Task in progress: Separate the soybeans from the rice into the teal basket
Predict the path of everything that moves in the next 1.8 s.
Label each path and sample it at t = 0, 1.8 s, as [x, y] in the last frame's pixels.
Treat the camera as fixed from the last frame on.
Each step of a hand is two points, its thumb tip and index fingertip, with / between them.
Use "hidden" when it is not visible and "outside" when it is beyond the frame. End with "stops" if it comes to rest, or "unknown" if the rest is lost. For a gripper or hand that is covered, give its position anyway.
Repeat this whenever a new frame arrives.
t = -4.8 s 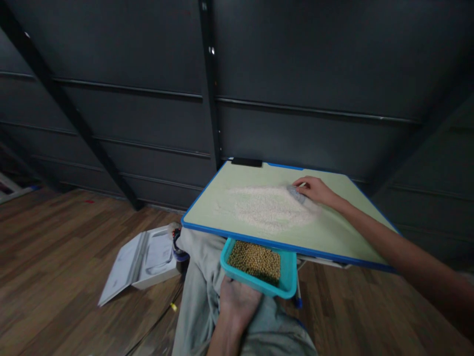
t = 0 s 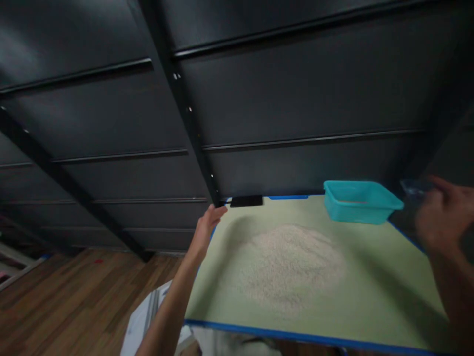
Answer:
left hand: [219, 207]/[231, 210] [269, 219]/[264, 212]

